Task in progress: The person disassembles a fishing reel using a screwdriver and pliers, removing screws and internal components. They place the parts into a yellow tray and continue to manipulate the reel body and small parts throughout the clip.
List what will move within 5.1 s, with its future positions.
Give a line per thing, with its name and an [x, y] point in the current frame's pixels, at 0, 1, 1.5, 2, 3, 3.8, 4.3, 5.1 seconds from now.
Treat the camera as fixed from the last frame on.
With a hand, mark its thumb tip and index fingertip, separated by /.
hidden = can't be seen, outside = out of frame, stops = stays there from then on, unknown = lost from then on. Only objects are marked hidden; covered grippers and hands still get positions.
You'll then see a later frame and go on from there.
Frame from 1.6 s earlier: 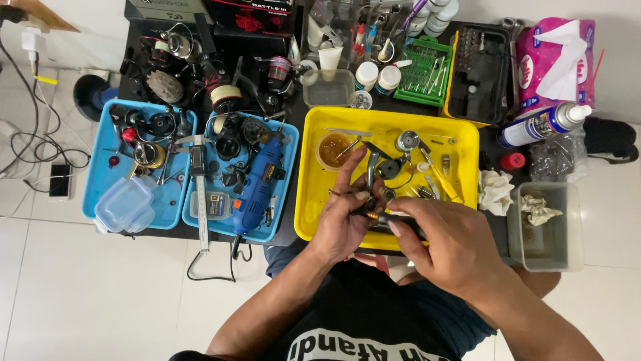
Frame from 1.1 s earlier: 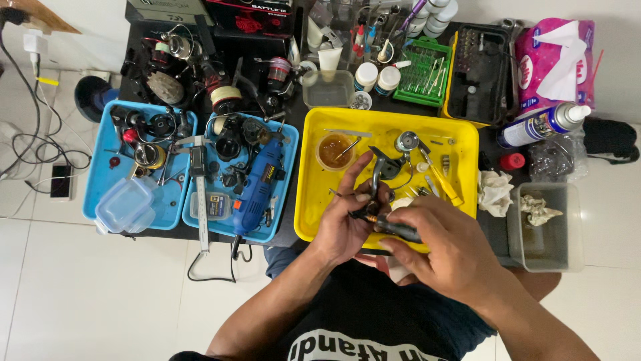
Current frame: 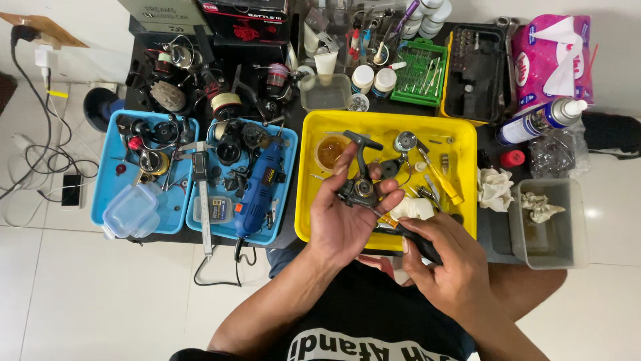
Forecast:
dark fishing reel body: [361, 185] [358, 181] [360, 182] [362, 182] [359, 189] [366, 196] [366, 197] [367, 202]
black and orange screwdriver: [415, 239] [398, 232] [391, 235] [391, 233] [431, 234] [422, 230] stops
dark reel side cover: [363, 189] [358, 184] [363, 187] [366, 188] [359, 196] [367, 206] [368, 207] hidden
left hand: [345, 170]/[356, 145] [340, 169]/[352, 145] [347, 174]/[346, 141] [352, 175]/[349, 140] [342, 189]/[353, 141] [352, 201]/[360, 149] [356, 204]/[362, 153] [376, 221]/[367, 163]
right hand: [408, 241]/[403, 223] [395, 241]/[397, 219] [384, 235]/[381, 213] [383, 234]/[380, 210] [419, 235]/[422, 220] [408, 230]/[409, 211] [408, 230]/[408, 211] [420, 243]/[421, 207]

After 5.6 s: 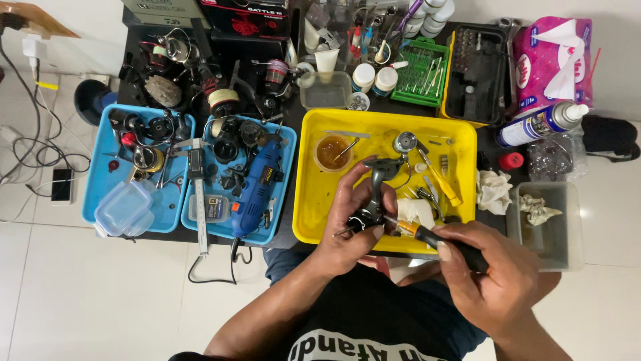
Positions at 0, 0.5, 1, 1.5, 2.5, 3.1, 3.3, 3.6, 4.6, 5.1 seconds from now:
dark fishing reel body: [370, 208] [373, 212] [372, 212] [372, 212] [376, 202] [383, 219] [389, 229] [389, 237] [390, 245] [393, 235]
black and orange screwdriver: [443, 244] [434, 246] [425, 246] [428, 246] [426, 240] [459, 237] [470, 233] [453, 232] [420, 246] [431, 176]
left hand: [383, 226]/[369, 165] [382, 237]/[373, 169] [381, 236]/[373, 170] [384, 234]/[375, 168] [367, 221]/[378, 159] [379, 243]/[394, 176] [394, 251]/[407, 182] [393, 256]/[413, 184] [398, 264]/[414, 179] [387, 257]/[408, 173]
right hand: [445, 244]/[444, 231] [436, 248]/[431, 233] [423, 255]/[429, 226] [425, 252]/[431, 226] [421, 243]/[422, 228] [445, 247]/[453, 227] [458, 242]/[457, 217] [443, 244]/[440, 220] [413, 270]/[412, 242] [421, 193]/[411, 185]

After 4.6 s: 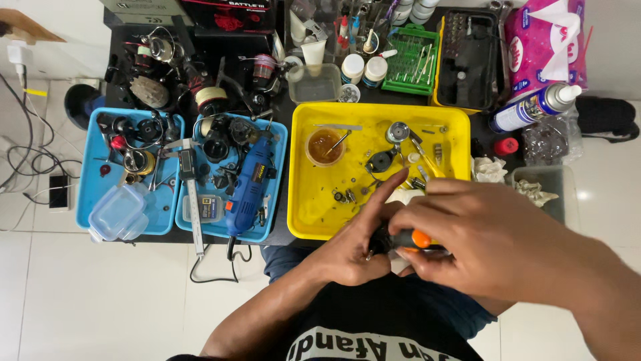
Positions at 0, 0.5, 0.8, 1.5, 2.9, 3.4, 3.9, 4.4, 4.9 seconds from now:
dark fishing reel body: [382, 239] [385, 228] [381, 205] [373, 196] [359, 193] [319, 180] [305, 179] [315, 181] [339, 187]
black and orange screwdriver: [412, 239] [419, 167] [527, 155] [390, 208] [434, 213] [406, 204] [397, 206] [386, 207] [374, 209]
dark reel side cover: hidden hidden [382, 215] [376, 206] [405, 200] [383, 194] [334, 203] hidden hidden
left hand: [390, 258]/[403, 170] [380, 251]/[397, 165] [369, 213]/[389, 163] [367, 203]/[376, 153] [339, 186]/[364, 149] [299, 181]/[313, 137] [290, 174]/[297, 134] [299, 177]/[307, 133] [327, 187]/[327, 135]
right hand: [405, 263]/[402, 235] [410, 185]/[399, 177] [490, 155]/[491, 150] [373, 224]/[374, 187] [399, 212]/[403, 179] [377, 210]/[386, 181] [331, 214]/[336, 192] [327, 213]/[342, 207] [353, 202]/[350, 179]

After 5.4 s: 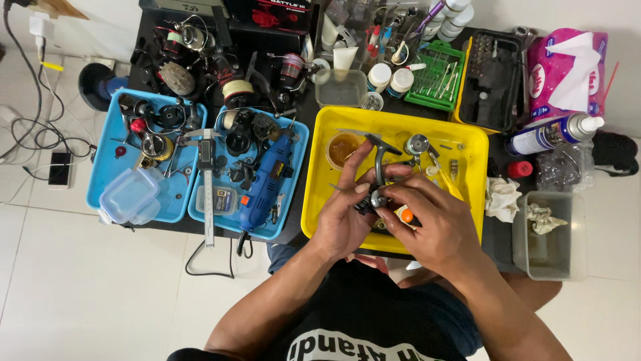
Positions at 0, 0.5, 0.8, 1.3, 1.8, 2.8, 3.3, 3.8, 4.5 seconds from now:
dark fishing reel body: [374, 194] [382, 199] [385, 199] [388, 201] [393, 201] [390, 178] [405, 202] [427, 190] [420, 191]
black and orange screwdriver: [407, 215] [421, 209] [424, 206] [429, 200] [416, 200] [470, 178] [486, 169] [512, 169] [514, 198]
left hand: [363, 191]/[369, 146] [373, 185]/[383, 151] [376, 184]/[386, 152] [383, 178]/[399, 148] [394, 176]/[402, 144] [383, 154]/[387, 130] [419, 169]/[437, 147] [405, 210]/[417, 165] [401, 206]/[419, 166]
right hand: [381, 205]/[383, 188] [396, 209]/[393, 193] [401, 211]/[400, 201] [409, 208]/[400, 192] [426, 207]/[416, 201] [430, 181]/[435, 177] [452, 165]/[441, 162] [486, 157]/[476, 167] [489, 179]/[478, 181]

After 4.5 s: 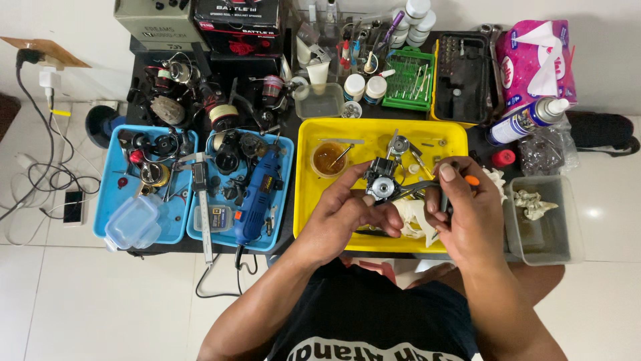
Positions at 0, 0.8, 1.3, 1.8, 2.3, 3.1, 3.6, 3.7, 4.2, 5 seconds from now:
dark fishing reel body: [387, 186] [382, 185] [369, 188] [372, 213] [381, 226] [385, 240] [377, 249] [376, 249] [325, 191] [310, 192]
black and orange screwdriver: [471, 182] [464, 203] [437, 224] [445, 224] [447, 237] [460, 246] [453, 255] [453, 254] [438, 187] [406, 204]
left hand: [370, 202]/[384, 163] [364, 196]/[384, 158] [363, 189]/[375, 157] [366, 210]/[388, 195] [381, 226]/[398, 207] [378, 247]/[399, 213] [378, 260]/[387, 224] [377, 260]/[386, 225] [321, 197]/[330, 172] [304, 193]/[308, 174]
right hand: [445, 167]/[438, 171] [441, 189]/[439, 194] [413, 215]/[414, 222] [406, 222]/[411, 201] [417, 228]/[417, 223] [425, 239]/[425, 235] [416, 247]/[419, 236] [414, 246]/[418, 235] [427, 198]/[423, 176] [355, 216]/[366, 212]

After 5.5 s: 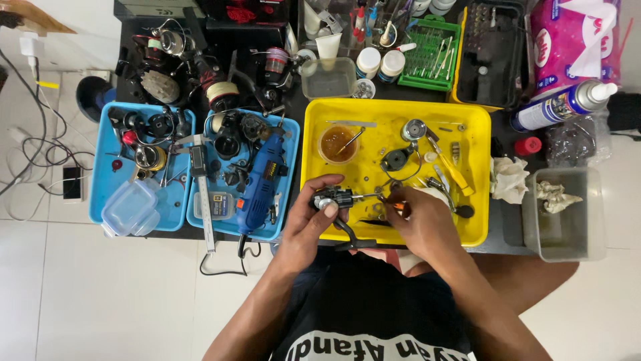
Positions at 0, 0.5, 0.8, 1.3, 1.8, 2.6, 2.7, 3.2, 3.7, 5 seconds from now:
dark fishing reel body: [334, 202] [358, 216] [364, 217] [379, 232] [392, 245] [389, 254] [388, 254] [389, 249] [391, 254] [381, 262]
small metal pinion gear: [383, 199] [445, 220] [450, 223] [431, 238] [422, 248] [414, 258] [412, 259] hidden hidden [407, 281]
left hand: [332, 205]/[338, 178] [362, 224]/[368, 194] [369, 226]/[373, 200] [382, 241]/[388, 212] [392, 258]/[396, 221] [391, 269]/[394, 231] [391, 270]/[394, 231] [389, 262]/[394, 226] [385, 269]/[393, 233] [364, 268]/[388, 247]
right hand: [387, 205]/[393, 200] [434, 219]/[437, 216] [441, 221]/[446, 219] [425, 239]/[424, 228] [422, 247]/[423, 234] [420, 254]/[420, 245] [421, 254]/[421, 245] [420, 251]/[421, 247] [423, 262]/[422, 248] [414, 312]/[407, 278]

